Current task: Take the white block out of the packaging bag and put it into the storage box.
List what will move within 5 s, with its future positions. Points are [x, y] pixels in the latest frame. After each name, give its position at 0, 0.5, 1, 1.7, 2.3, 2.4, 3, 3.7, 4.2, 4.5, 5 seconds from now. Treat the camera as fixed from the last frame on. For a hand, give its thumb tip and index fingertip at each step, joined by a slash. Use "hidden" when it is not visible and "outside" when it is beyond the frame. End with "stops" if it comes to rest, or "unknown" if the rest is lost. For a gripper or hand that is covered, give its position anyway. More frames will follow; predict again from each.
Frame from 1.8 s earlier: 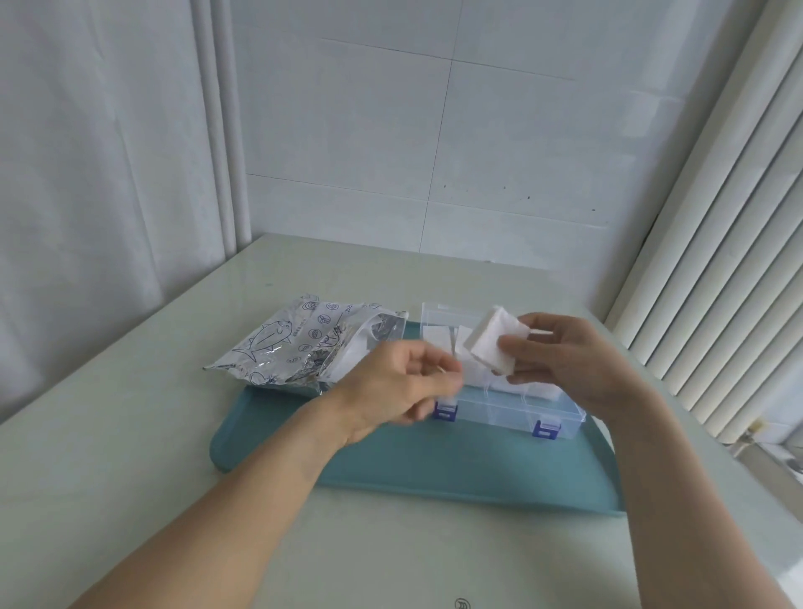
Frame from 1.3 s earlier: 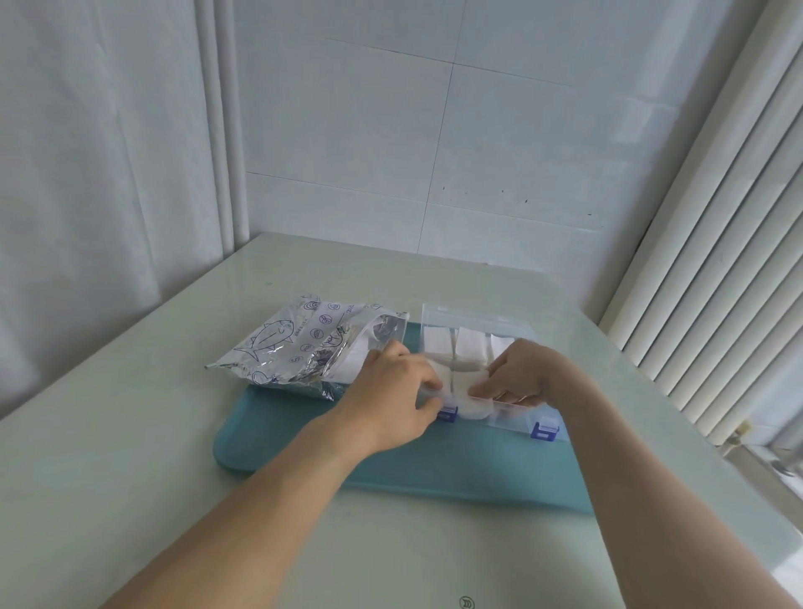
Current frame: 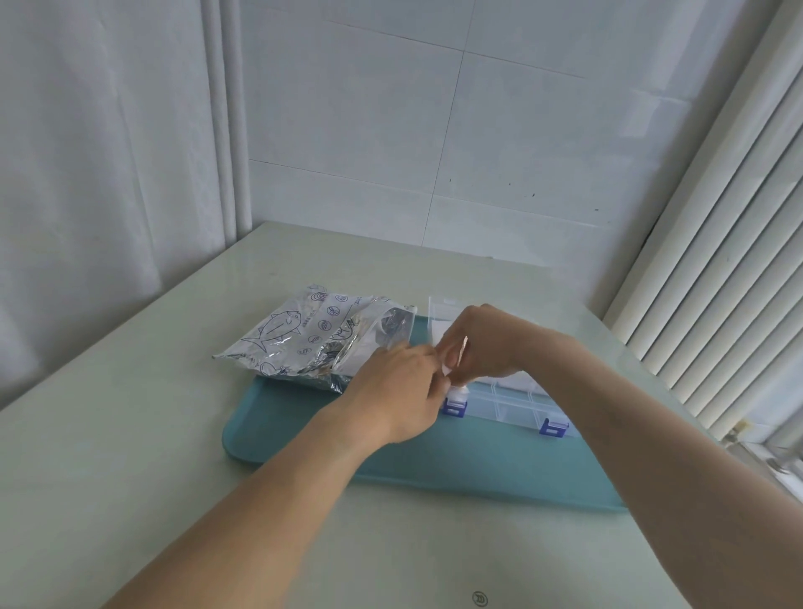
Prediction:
printed foil packaging bag: [321, 337] [316, 339] [313, 338] [301, 337] [304, 339] [304, 337] [302, 338] [300, 340] [303, 339] stops
stack of white pads: [453, 383] [451, 378] [424, 353] stops
stack of white pads: hidden hidden hidden hidden [341, 341] [344, 332] [364, 327] [375, 328] [425, 296] [457, 302] [447, 321]
left hand: [445, 370]/[440, 376] [385, 299]/[376, 297] [311, 292]/[310, 322] [283, 276]/[289, 310] [294, 271]/[294, 301] [292, 269]/[293, 300] [331, 277]/[325, 303] [329, 279]/[325, 307] [341, 283]/[327, 303] [439, 297]/[415, 280] [434, 320]/[449, 325]
right hand: [447, 383]/[433, 366] [440, 384]/[429, 364] [372, 333]/[365, 323] [324, 334]/[329, 331] [334, 325]/[325, 320] [346, 317]/[339, 310] [366, 324]/[369, 325] [390, 322]/[389, 315] [425, 304]/[429, 299] [456, 311]/[452, 307] [472, 308]/[474, 311]

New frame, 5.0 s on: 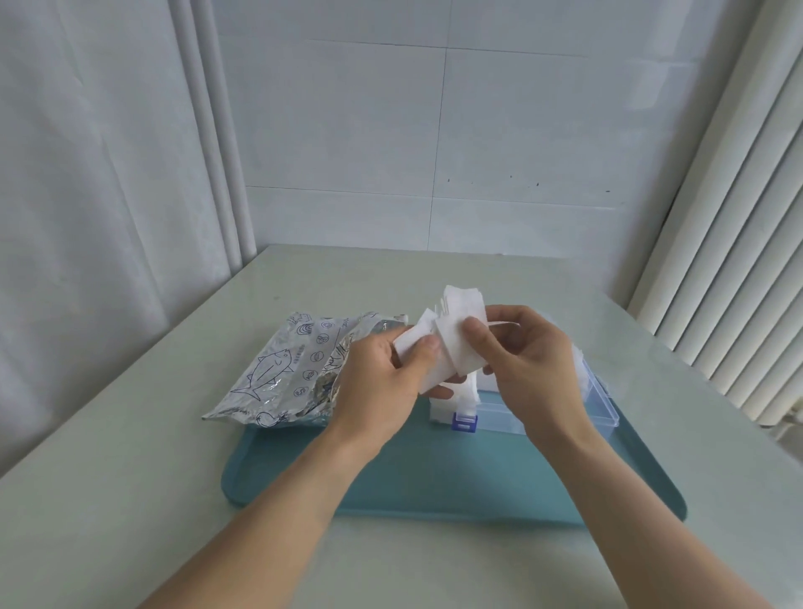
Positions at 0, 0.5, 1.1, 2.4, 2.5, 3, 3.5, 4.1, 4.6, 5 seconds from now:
stack of white pads: [444, 335] [437, 352] [433, 351] [458, 376] [461, 377] [453, 367] [461, 362] [438, 375] [433, 378] [423, 369]
left hand: [430, 336]/[447, 339] [441, 349]/[452, 350] [416, 337]/[432, 344] [466, 377]/[474, 379] [472, 386]/[476, 385] [466, 372]/[467, 371] [440, 367]/[464, 367] [445, 358]/[472, 352] [426, 325]/[477, 351] [450, 360]/[460, 364]
right hand: [469, 319]/[472, 322] [465, 330]/[467, 341] [473, 345]/[477, 335] [467, 353]/[459, 343] [470, 342]/[469, 345] [466, 334]/[471, 348] [476, 331]/[488, 327] [461, 352]/[458, 339] [443, 353]/[449, 369] [426, 424]/[430, 309]

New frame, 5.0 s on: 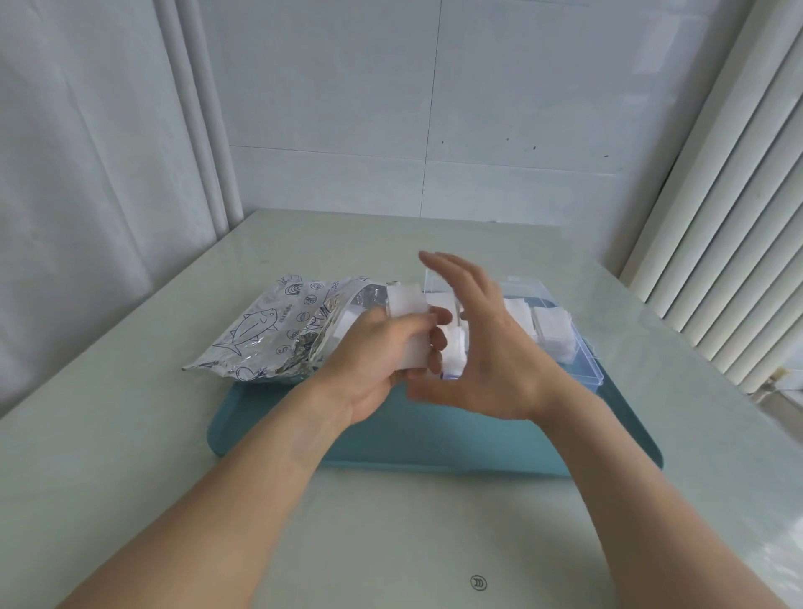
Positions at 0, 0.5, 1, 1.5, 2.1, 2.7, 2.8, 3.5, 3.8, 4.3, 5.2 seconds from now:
stack of white pads: [409, 325] [425, 342] [434, 353] [487, 339] [483, 361] [482, 376] stops
stack of white pads: hidden hidden hidden hidden hidden [346, 335] [346, 335] [347, 325] [375, 309] [439, 324] [434, 340]
left hand: [437, 319]/[447, 322] [465, 354]/[475, 339] [472, 389]/[470, 375] [443, 350]/[449, 333] [437, 331]/[440, 332] [301, 286]/[295, 323] [294, 284]/[295, 317] [292, 279]/[295, 310] [317, 274]/[314, 295] [437, 317]/[443, 309] [459, 345]/[480, 345]
right hand: [412, 380]/[417, 266] [404, 387]/[415, 293] [435, 355]/[431, 327] [493, 331]/[498, 324] [491, 357]/[496, 357] [371, 329]/[367, 310] [360, 335]/[360, 311] [358, 331]/[354, 320] [393, 298]/[399, 286] [448, 335]/[443, 306] [459, 325]/[461, 313]

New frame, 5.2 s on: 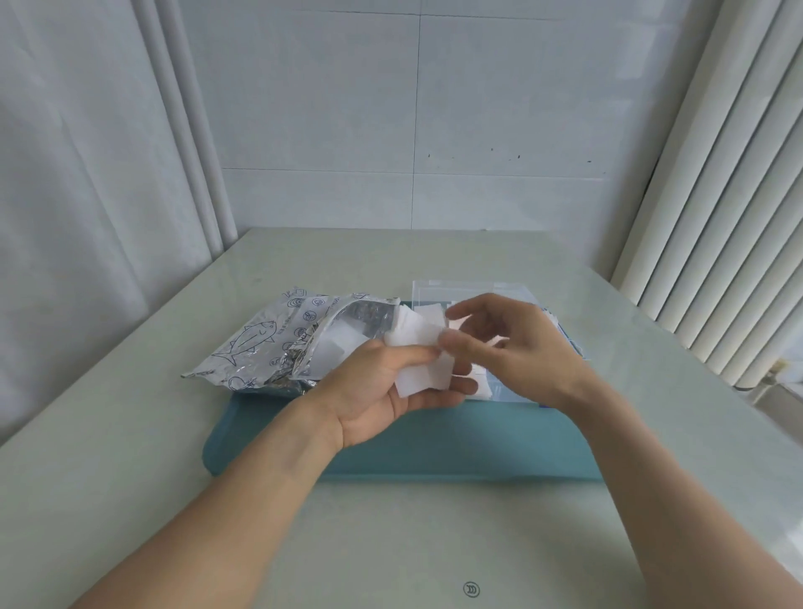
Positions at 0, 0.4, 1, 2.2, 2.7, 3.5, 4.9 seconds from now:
stack of white pads: [420, 350] [418, 349] [425, 348] [425, 364] [428, 360] [431, 366] [468, 327]
left hand: [445, 354]/[466, 353] [440, 352]/[450, 356] [453, 338]/[463, 377] [462, 360]/[460, 393] [459, 376]/[467, 387] [463, 366]/[474, 347] [472, 404]/[476, 392]
right hand: [444, 334]/[446, 322] [484, 309]/[487, 311] [428, 372]/[450, 346] [447, 345]/[436, 312] [485, 300]/[479, 295] [409, 418]/[403, 333] [467, 331]/[476, 320]

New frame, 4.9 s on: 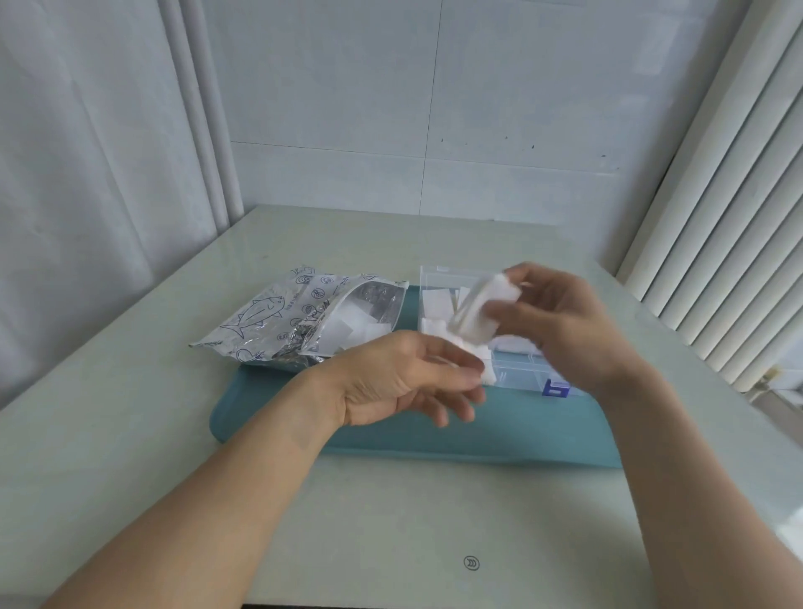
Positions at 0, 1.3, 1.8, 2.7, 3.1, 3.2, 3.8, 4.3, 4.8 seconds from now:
stack of white pads: [482, 310] [476, 307] [465, 304] [463, 305] [471, 314] [468, 312] [460, 307] [452, 316] [445, 323]
left hand: [480, 387]/[484, 375] [451, 303]/[453, 296] [461, 316]/[453, 311] [454, 323]/[452, 276] [445, 311]/[459, 294] [441, 304]/[446, 301] [438, 313]/[442, 309] [448, 317]/[453, 320] [428, 321]/[441, 326]
right hand: [480, 315]/[489, 304] [484, 314]/[487, 296] [470, 317]/[481, 302] [473, 322]/[484, 306] [479, 318]/[486, 299] [480, 313]/[481, 292] [471, 297]/[477, 292] [464, 303]/[468, 304] [461, 311]/[461, 313]

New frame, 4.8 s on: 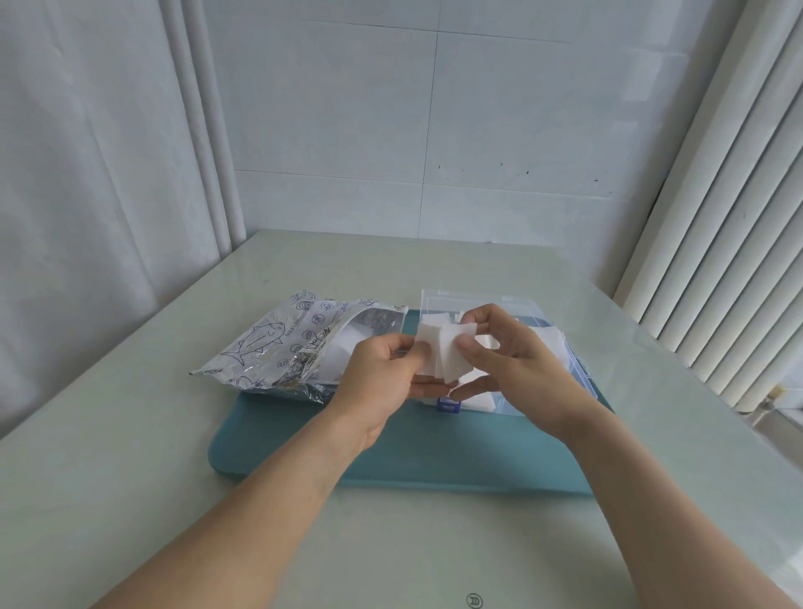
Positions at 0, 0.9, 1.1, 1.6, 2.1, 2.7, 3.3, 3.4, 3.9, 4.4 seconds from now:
stack of white pads: [444, 349] [451, 347] [453, 347] [440, 337] [441, 334] [452, 335] [476, 381] stops
left hand: [427, 347]/[440, 352] [432, 346]/[451, 347] [435, 348]/[455, 357] [428, 346]/[439, 341] [431, 346]/[445, 332] [441, 340]/[455, 343] [440, 372]/[449, 362] [439, 374]/[448, 363] [440, 373]/[449, 364] [367, 357]/[336, 332]
right hand: [459, 337]/[459, 339] [460, 338]/[460, 338] [459, 337]/[461, 337] [481, 335]/[481, 323] [470, 333]/[472, 324] [463, 320]/[466, 330] [487, 372]/[510, 372] [488, 376]/[514, 375] [488, 378]/[492, 372] [398, 328]/[402, 319]

